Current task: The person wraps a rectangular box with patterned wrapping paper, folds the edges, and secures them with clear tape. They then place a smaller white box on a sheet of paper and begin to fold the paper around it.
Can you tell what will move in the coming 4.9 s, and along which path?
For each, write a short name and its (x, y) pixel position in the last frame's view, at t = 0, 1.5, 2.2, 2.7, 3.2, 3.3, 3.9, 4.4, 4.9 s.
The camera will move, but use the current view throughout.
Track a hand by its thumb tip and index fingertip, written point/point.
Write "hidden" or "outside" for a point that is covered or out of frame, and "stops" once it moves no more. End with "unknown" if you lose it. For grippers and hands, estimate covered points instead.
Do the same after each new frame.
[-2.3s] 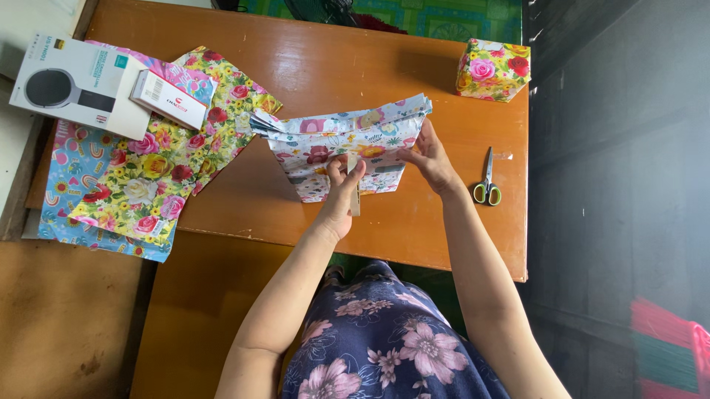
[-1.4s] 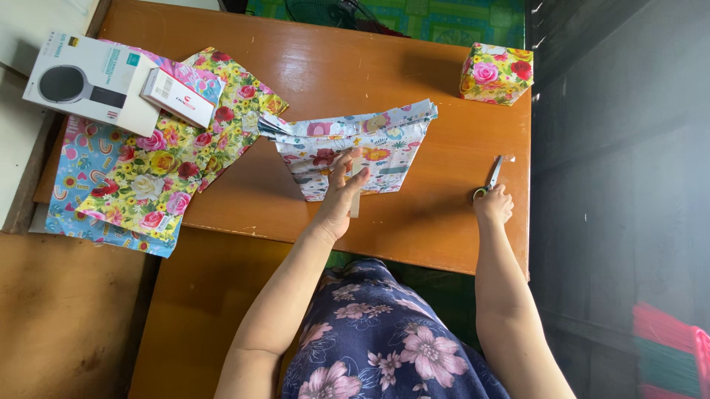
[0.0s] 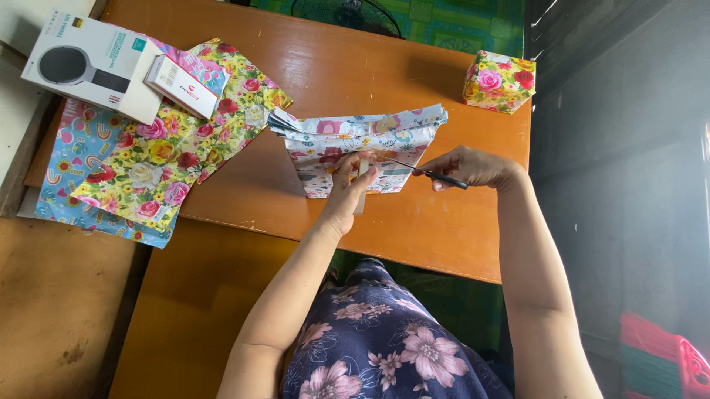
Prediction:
green-handled scissors: (426, 173) (484, 200) (474, 201) (446, 199) (428, 171) (426, 170) (418, 166) (415, 166) (444, 180)
right hand: (431, 190)/(418, 175) (500, 195)/(470, 198) (458, 207)/(475, 212) (441, 219)/(429, 197) (425, 193)/(411, 169) (424, 192)/(410, 169) (419, 185)/(404, 165) (419, 186)/(406, 168) (442, 201)/(427, 177)

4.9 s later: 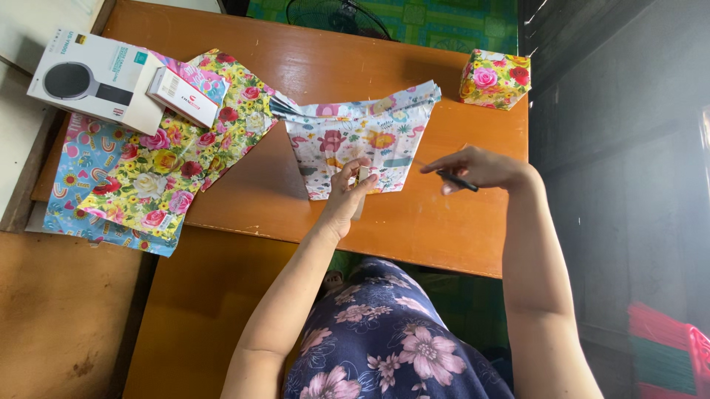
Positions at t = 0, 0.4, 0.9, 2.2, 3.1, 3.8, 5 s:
box wrapped in animal-print paper: (355, 144) (342, 115) (342, 115) (342, 115) (342, 115) (342, 115) (346, 127)
green-handled scissors: (444, 174) (465, 178) (476, 189) (480, 177) stops
roll of clear tape: (359, 196) (389, 203) (421, 198) (426, 186) (419, 172) (423, 163) (433, 159)
left hand: (376, 178)/(369, 163) (407, 185)/(401, 173) (444, 176)/(436, 171) (445, 194)/(437, 176) (431, 185)/(431, 174) (422, 178)/(429, 169) (314, 174)/(300, 156)
right hand: (442, 195)/(426, 171) (449, 188)/(464, 187) (460, 197)/(477, 197) (443, 177)/(446, 175) (451, 180)/(455, 182) (456, 180)/(461, 179) (381, 172)/(393, 161)

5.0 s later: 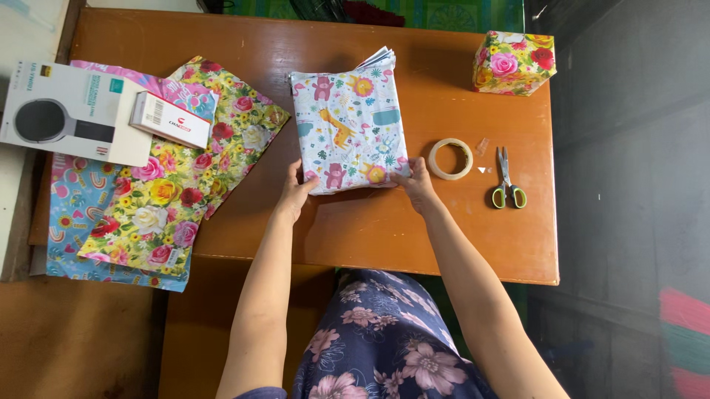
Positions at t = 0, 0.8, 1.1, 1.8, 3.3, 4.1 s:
box wrapped in animal-print paper: (349, 129) (352, 125) (348, 154) (319, 166) stops
left hand: (319, 180)/(303, 160) (299, 170)/(287, 127) (282, 171)/(293, 126) (365, 192)/(361, 167) (379, 183)/(375, 170) (384, 193)/(380, 186)
right hand: (390, 173)/(401, 160) (390, 188)/(404, 165) (400, 183)/(405, 161) (349, 226)/(346, 228) (414, 177)/(417, 179) (409, 202)/(411, 196)

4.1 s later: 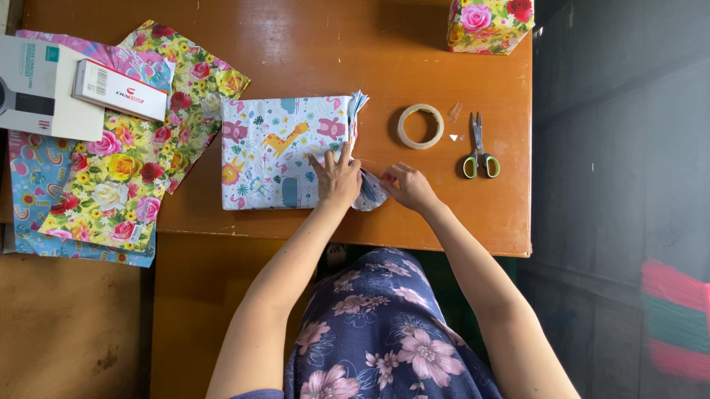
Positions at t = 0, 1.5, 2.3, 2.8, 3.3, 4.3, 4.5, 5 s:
left hand: (358, 176)/(354, 169) (356, 173)/(353, 166) (359, 179)/(352, 149) (356, 175)/(352, 150) (357, 171)/(349, 152) (355, 169)/(345, 153) (353, 169)/(346, 149) (354, 140)/(354, 135)
right hand: (382, 185)/(384, 179) (359, 114)/(360, 104) (391, 130)/(388, 125) (370, 145)/(365, 137) (371, 146)/(364, 145) (357, 167)/(349, 157) (367, 164)/(362, 153) (360, 170)/(359, 165)

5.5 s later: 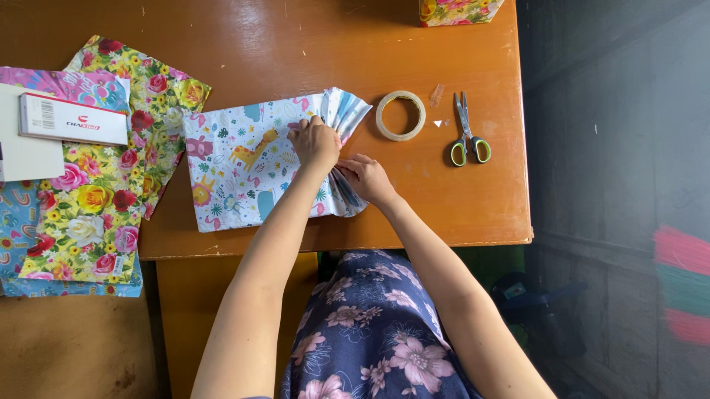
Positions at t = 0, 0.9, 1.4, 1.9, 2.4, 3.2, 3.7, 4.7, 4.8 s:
left hand: (334, 142)/(336, 145) (338, 143)/(339, 146) (335, 142)/(339, 142) (334, 161)/(340, 143) (345, 170)/(340, 153) (344, 173)/(343, 162) (342, 172)/(342, 165) (342, 169)/(347, 159) (341, 167)/(349, 158)
right hand: (342, 171)/(337, 163) (340, 168)/(336, 162) (343, 162)/(345, 159) (344, 162)/(341, 157) (369, 140)/(356, 127) (370, 148)/(367, 148) (365, 192)/(368, 187) (369, 190)/(375, 187) (368, 189)/(375, 186)

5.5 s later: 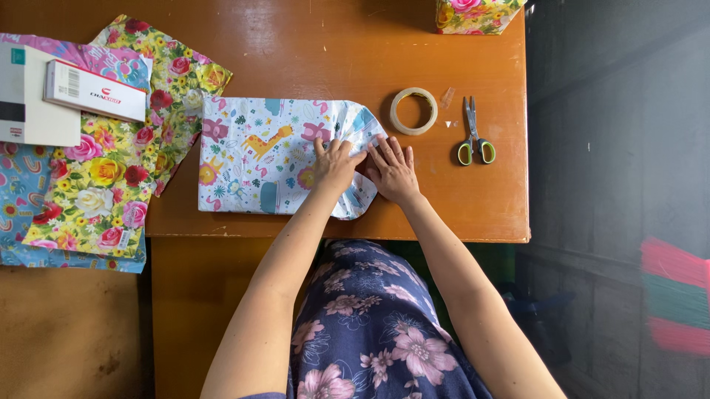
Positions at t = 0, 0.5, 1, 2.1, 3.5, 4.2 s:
left hand: (347, 159)/(364, 156) (346, 162)/(363, 152) (344, 172)/(347, 163) (339, 168)/(341, 145) (335, 172)/(334, 153) (342, 184)/(332, 151)
right hand: (370, 172)/(370, 146) (371, 172)/(370, 144) (370, 172)/(371, 145) (372, 192)/(372, 146) (347, 163)/(350, 161) (348, 161)/(353, 157)

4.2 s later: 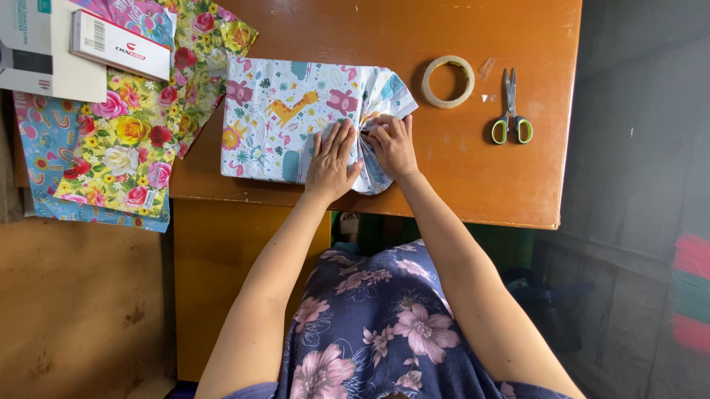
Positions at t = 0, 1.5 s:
left hand: (359, 163)/(351, 127) (359, 193)/(371, 174)
right hand: (368, 139)/(373, 134) (399, 158)/(404, 156)

